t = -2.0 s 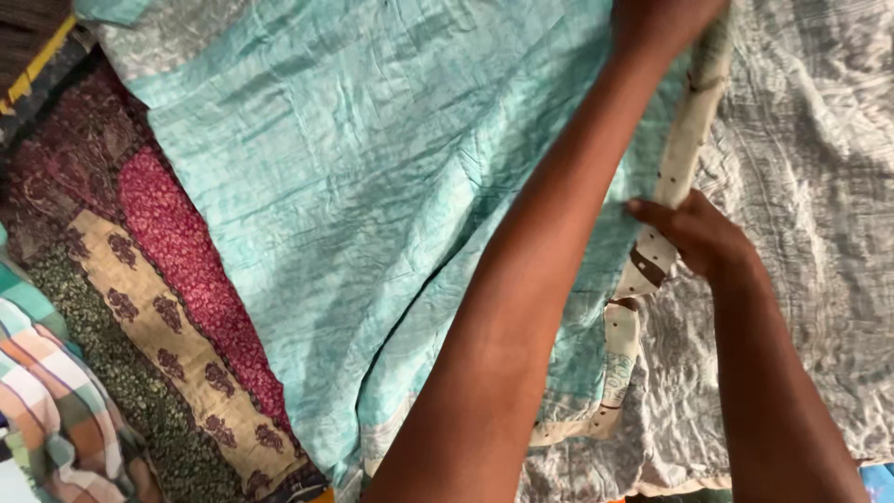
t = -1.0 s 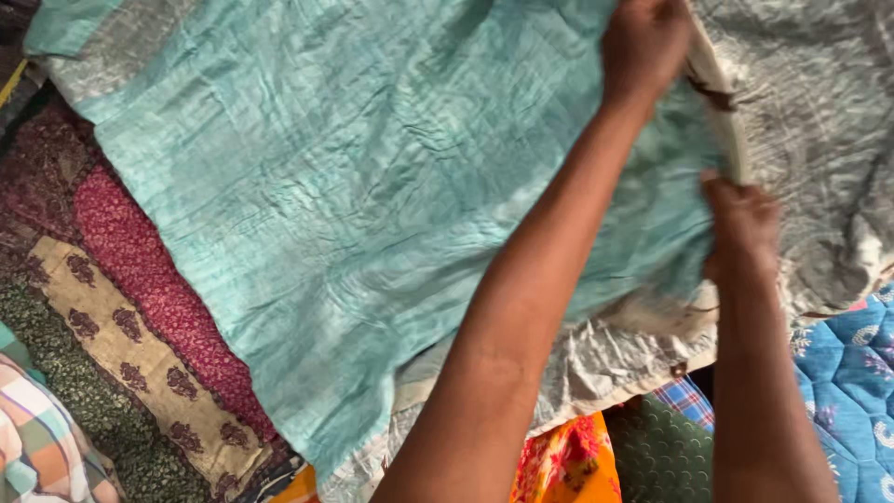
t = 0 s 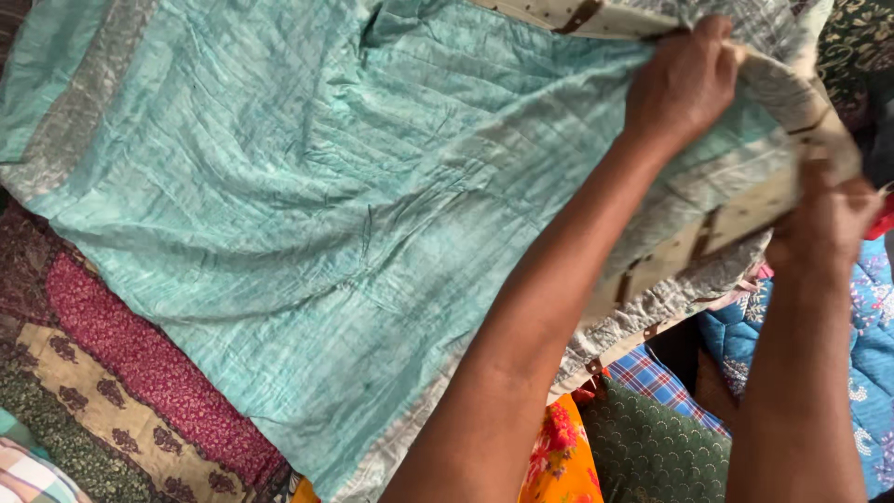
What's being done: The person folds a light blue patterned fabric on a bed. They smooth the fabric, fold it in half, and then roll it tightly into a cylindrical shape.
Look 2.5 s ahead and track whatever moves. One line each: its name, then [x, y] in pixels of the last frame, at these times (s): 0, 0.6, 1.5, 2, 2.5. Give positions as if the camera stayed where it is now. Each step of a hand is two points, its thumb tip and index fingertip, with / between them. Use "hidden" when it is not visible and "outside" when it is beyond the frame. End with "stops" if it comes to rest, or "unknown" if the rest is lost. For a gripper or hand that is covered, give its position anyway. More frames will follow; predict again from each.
light blue patterned fabric: [377, 210] [385, 195] [387, 215] [363, 238] [359, 283]
left hand: [730, 63]/[727, 29] [727, 192]/[756, 137] [729, 217]/[730, 154] [631, 175]/[627, 134] [478, 146]/[462, 122]
right hand: [788, 160]/[784, 161] [792, 168]/[810, 170] [833, 176]/[838, 169] [656, 170]/[671, 133] [575, 163]/[574, 134]

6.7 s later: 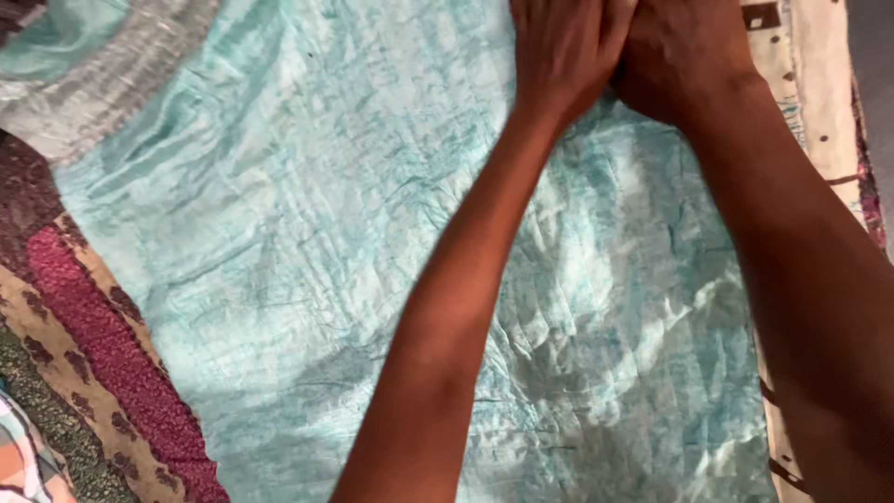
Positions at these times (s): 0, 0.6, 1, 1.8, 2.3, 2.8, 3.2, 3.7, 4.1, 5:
light blue patterned fabric: [405, 238] [424, 300] [442, 299] [462, 310] [458, 281] [418, 280] [410, 291] [430, 321] [429, 318] [424, 381]
left hand: [624, 9]/outside [561, 238]/[533, 191] [552, 291]/[534, 247] [555, 314]/[535, 267] [565, 313]/[544, 263] [526, 258]/[503, 216] [521, 248]/[499, 207] [386, 277]/[351, 252] [360, 321]/[320, 305] [324, 336]/[283, 318]
right hand: [603, 32]/[612, 16] [654, 201]/[663, 169] [575, 274]/[583, 229] [631, 262]/[672, 225] [627, 275]/[664, 225] [569, 206]/[590, 167] [526, 199]/[520, 183] [440, 277]/[437, 246] [435, 302]/[424, 275] [403, 468]/[376, 461]

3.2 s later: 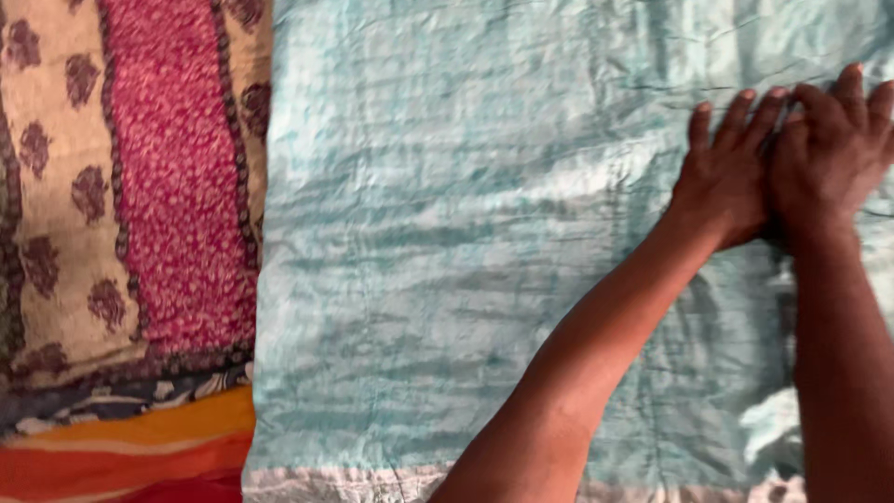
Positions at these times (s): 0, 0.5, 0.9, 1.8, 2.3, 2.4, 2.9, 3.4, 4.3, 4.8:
light blue patterned fabric: [538, 224] [567, 262] [576, 252] [597, 307] [586, 294] [589, 288] [605, 277] [631, 227] [615, 437] [689, 274]
left hand: [784, 192]/[788, 117] [597, 134]/[566, 76] [511, 193]/[472, 140] [438, 199]/[395, 148] [432, 216]/[392, 181] [430, 215]/[388, 179] [427, 237]/[439, 146] [528, 285]/[530, 228] [467, 415]/[480, 374] [540, 210]/[523, 178]
right hand: [804, 137]/[803, 113] [684, 164]/[707, 113] [624, 218]/[641, 164] [438, 456]/[411, 424] [454, 440]/[412, 420] [449, 430]/[421, 410] [516, 311]/[486, 289] [570, 201]/[550, 183] [473, 458]/[474, 366] [564, 361]/[588, 323]

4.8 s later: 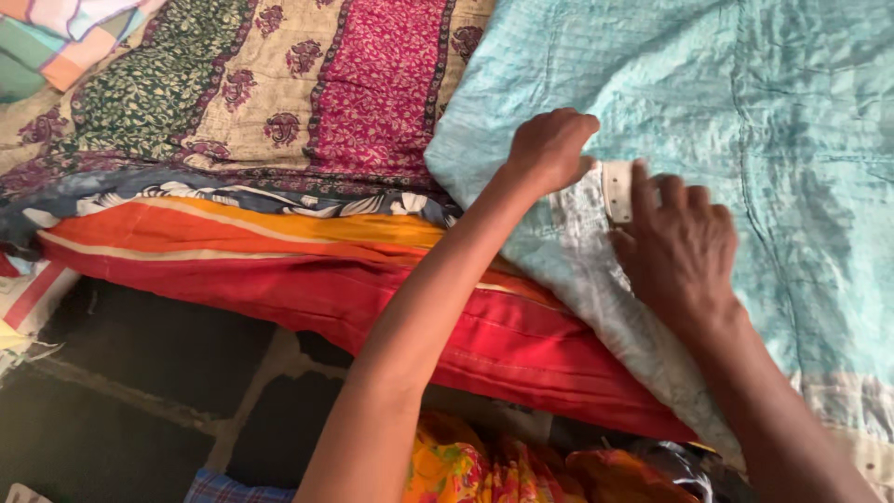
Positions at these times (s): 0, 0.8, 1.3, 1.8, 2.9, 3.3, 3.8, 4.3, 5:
light blue patterned fabric: [705, 154] [687, 151] [720, 152] [753, 158] [780, 143] [799, 147] [799, 130] [816, 116] [812, 130]
left hand: [594, 161]/[591, 132] [532, 206]/[543, 194] [594, 202]/[580, 174] [596, 192]/[597, 187] [646, 125]/[640, 120] [676, 179]/[660, 158] [676, 157]/[668, 148] [713, 130]/[697, 125] [632, 141]/[671, 112]
right hand: [605, 247]/[637, 189] [611, 234]/[607, 225] [688, 249]/[680, 201] [633, 274]/[645, 229] [695, 225]/[697, 189] [663, 220]/[681, 182] [710, 181]/[725, 167] [697, 188]/[710, 162] [718, 190]/[722, 165]

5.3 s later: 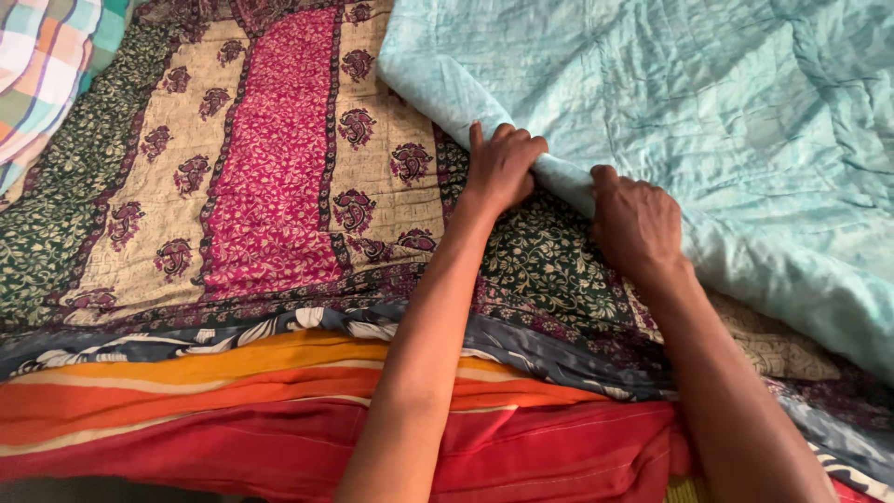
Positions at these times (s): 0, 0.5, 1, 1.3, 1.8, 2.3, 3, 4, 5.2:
light blue patterned fabric: [677, 133] [663, 120] [662, 118] [662, 112] [664, 110] [676, 111] [744, 112] [836, 139] [866, 160]
left hand: [522, 176]/[541, 150] [514, 153]/[524, 118] [529, 132]/[533, 126] [519, 169]/[554, 106] [524, 157]/[542, 110] [561, 160]/[565, 110] [687, 191]/[659, 149] [832, 290]/[852, 220] outside
right hand: [604, 202]/[603, 183] [612, 182]/[617, 177] [613, 210]/[615, 184] [614, 193]/[622, 170] [626, 198]/[634, 165] [644, 204]/[643, 171] [697, 232]/[717, 183] [839, 296]/[872, 245] outside

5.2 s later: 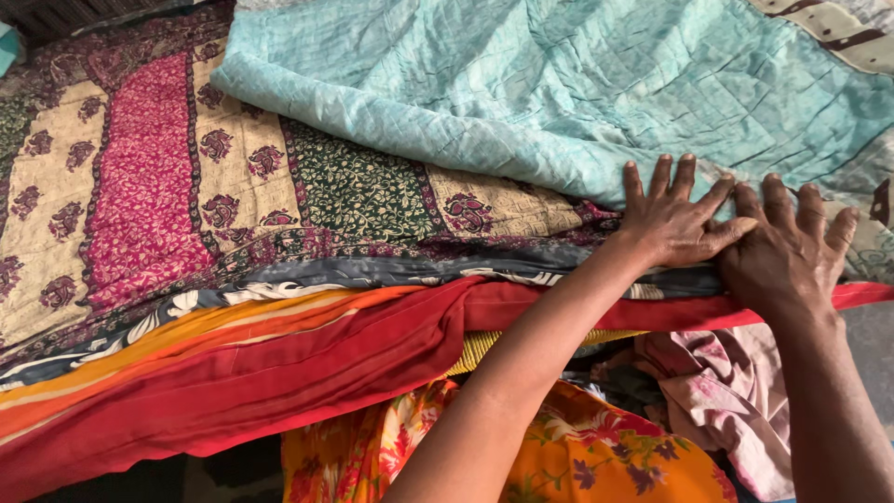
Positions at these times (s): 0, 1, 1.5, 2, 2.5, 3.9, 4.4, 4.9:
light blue patterned fabric: [573, 98] [537, 96] [518, 98] [479, 103] [445, 106] [384, 119] [393, 128] [397, 123]
left hand: [747, 231]/[730, 176] [618, 180]/[626, 142] [535, 156]/[532, 122] [476, 159]/[475, 126] [415, 156]/[411, 125] [319, 130]/[285, 113] [302, 125]/[284, 115] [291, 135]/[289, 124]
right hand: [728, 224]/[742, 181] [616, 203]/[626, 154] [536, 195]/[556, 144] [471, 203]/[477, 150] [414, 204]/[412, 152] [313, 179]/[301, 143] stops

